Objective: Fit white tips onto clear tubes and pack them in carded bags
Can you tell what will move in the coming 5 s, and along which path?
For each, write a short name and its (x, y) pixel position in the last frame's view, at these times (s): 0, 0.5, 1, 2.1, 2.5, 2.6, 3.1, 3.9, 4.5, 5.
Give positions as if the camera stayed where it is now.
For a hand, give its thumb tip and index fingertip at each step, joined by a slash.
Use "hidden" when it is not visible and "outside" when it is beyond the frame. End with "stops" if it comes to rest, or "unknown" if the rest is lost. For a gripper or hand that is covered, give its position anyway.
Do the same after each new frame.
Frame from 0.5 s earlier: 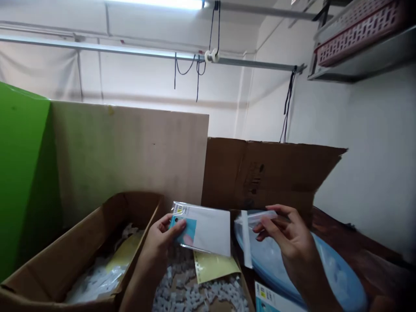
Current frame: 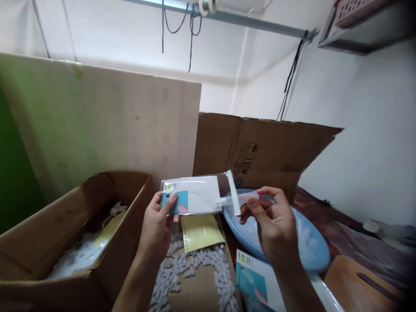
clear bag with white and teal card: (196, 195) (208, 198) (208, 196) (186, 302) outside stops
clear tube with fitted tip: (237, 199) (213, 198) hidden hidden hidden hidden hidden (204, 304) stops
clear plastic tube: hidden hidden hidden hidden hidden hidden (227, 224) (226, 237) (217, 224) (228, 217)
small white tip: hidden hidden hidden hidden hidden hidden (211, 220) (212, 230) (206, 218) (214, 211)
white adhesive backing strip: (233, 192) (248, 190) (249, 190) outside outside outside outside stops
left hand: (181, 193)/(176, 194) (190, 194)/(186, 193) (190, 195)/(185, 190) (200, 267)/(190, 270) (211, 271)/(215, 262) (215, 280)/(221, 276) (213, 224)/(212, 221) (216, 234)/(208, 227) (193, 250)/(191, 242) (190, 244)/(187, 245)
right hand: (250, 197)/(258, 194) (232, 205)/(228, 193) (227, 208)/(230, 180) (253, 227)/(258, 237) (253, 235)/(250, 234) (256, 236)/(253, 233) (238, 225)/(234, 232) (214, 230)/(218, 244) (208, 224)/(209, 221) (224, 218)/(213, 211)

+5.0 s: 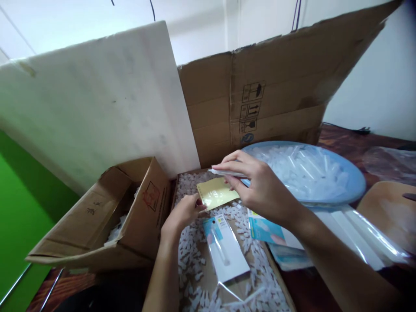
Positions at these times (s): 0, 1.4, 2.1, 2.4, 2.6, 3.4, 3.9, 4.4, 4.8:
clear bag with white and teal card: (226, 251) (226, 251) (226, 251) (226, 251) (226, 251) (214, 251) (193, 174) (210, 170) (210, 167)
clear tube with fitted tip: (220, 247) (220, 247) (220, 247) (220, 247) (220, 247) (211, 251) (190, 180) (207, 179) (204, 180)
clear plastic tube: (228, 173) (204, 176) (214, 177) (216, 179) (214, 181) (230, 177) (238, 164) (223, 164) (211, 169)
small white tip: (212, 171) (186, 174) (194, 183) (199, 184) (202, 185) (217, 189) (218, 174) hidden hidden
white adhesive backing strip: (240, 301) (240, 301) (240, 301) (240, 301) (240, 301) (218, 304) (221, 166) (241, 150) (248, 150)
left hand: (205, 207)/(204, 208) (195, 179)/(198, 166) (191, 171)/(200, 191) (197, 174)/(201, 201) (205, 182)/(207, 195) (216, 224)/(210, 216) (175, 173)/(175, 173) (189, 169)/(195, 168) (189, 169)/(193, 167)
right hand: (224, 176)/(210, 172) (215, 174)/(216, 175) (220, 176)/(222, 175) (223, 177)/(218, 177) (224, 176)/(217, 178) (230, 172)/(231, 168) (242, 159)/(256, 148) (231, 162)/(239, 149) (234, 161)/(223, 164)

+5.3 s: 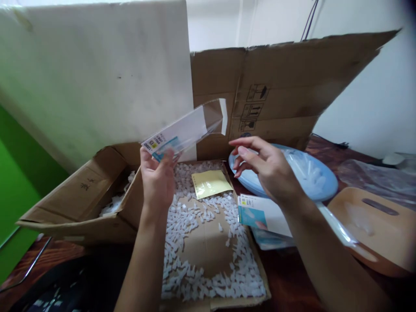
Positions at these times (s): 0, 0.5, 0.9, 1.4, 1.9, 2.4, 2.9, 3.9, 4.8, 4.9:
clear bag with white and teal card: (181, 134) (234, 178) (228, 203) (231, 209) (234, 206) (238, 201) (242, 207) (227, 216) (261, 192) (263, 192)
white adhesive backing strip: (224, 115) (225, 141) (207, 161) (206, 166) (205, 170) (209, 167) (212, 169) hidden (197, 152) (173, 161)
left hand: (177, 151)/(163, 146) (227, 197)/(232, 179) (204, 167)/(207, 163) (200, 173)/(204, 177) (205, 174)/(204, 174) (208, 175)/(205, 171) (209, 174)/(211, 174) (204, 177)/(208, 178) (178, 155)/(175, 159) (162, 156)/(159, 158)
right hand: (236, 148)/(230, 144) (239, 156)/(237, 151) (222, 175)/(206, 164) (222, 182)/(202, 171) (224, 181)/(204, 171) (230, 181)/(208, 172) (224, 181)/(211, 173) (207, 177)/(205, 180) (253, 138)/(251, 146) (259, 134)/(257, 144)

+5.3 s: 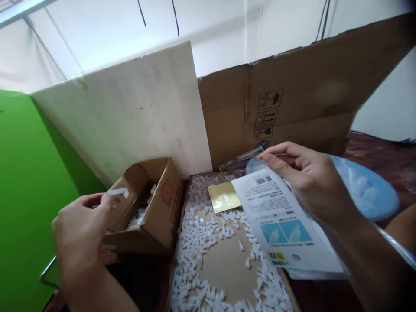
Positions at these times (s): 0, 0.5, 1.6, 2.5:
clear bag with white and teal card: (276, 213) (277, 222) (213, 241) outside
left hand: (116, 195)/(110, 201) (121, 185)/(120, 180) (186, 226)/(184, 213) outside
right hand: (261, 154)/(261, 161) (257, 157)/(256, 164) (214, 217)/(219, 211) outside

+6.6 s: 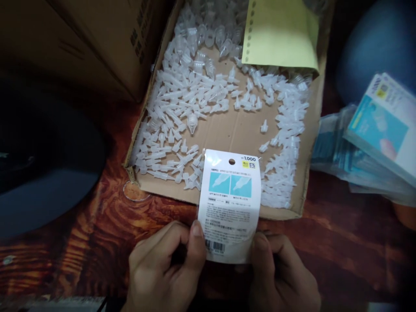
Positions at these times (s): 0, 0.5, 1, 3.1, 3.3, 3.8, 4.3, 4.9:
clear bag with white and teal card: (229, 208) (228, 209) (235, 228) (290, 269) (275, 253) (259, 256) (259, 249) (261, 256)
left hand: (196, 226)/(192, 259) (190, 226)/(187, 265) (190, 231)/(185, 267) outside outside outside (256, 299)/outside outside
right hand: (257, 233)/(251, 262) (273, 232)/(257, 266) (259, 253)/(256, 265) unknown

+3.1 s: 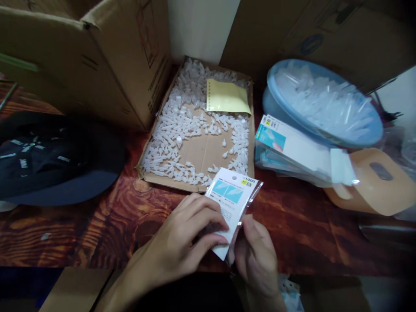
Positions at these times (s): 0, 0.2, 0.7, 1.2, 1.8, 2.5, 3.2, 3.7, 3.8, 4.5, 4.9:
clear bag with white and teal card: (231, 206) (227, 205) (219, 209) (221, 208) (221, 210) (217, 209) (219, 206) (226, 213) (226, 212) (233, 209) (211, 192)
left hand: (224, 236)/(228, 230) (227, 238)/(225, 238) (227, 239)/(224, 242) (217, 231)/(223, 241) (228, 238)/(232, 244) (219, 240)/(220, 245) (218, 228)/(223, 240) (211, 224)/(209, 233) (212, 222)/(208, 231) (232, 237)/(220, 206) (222, 216)/(203, 197)

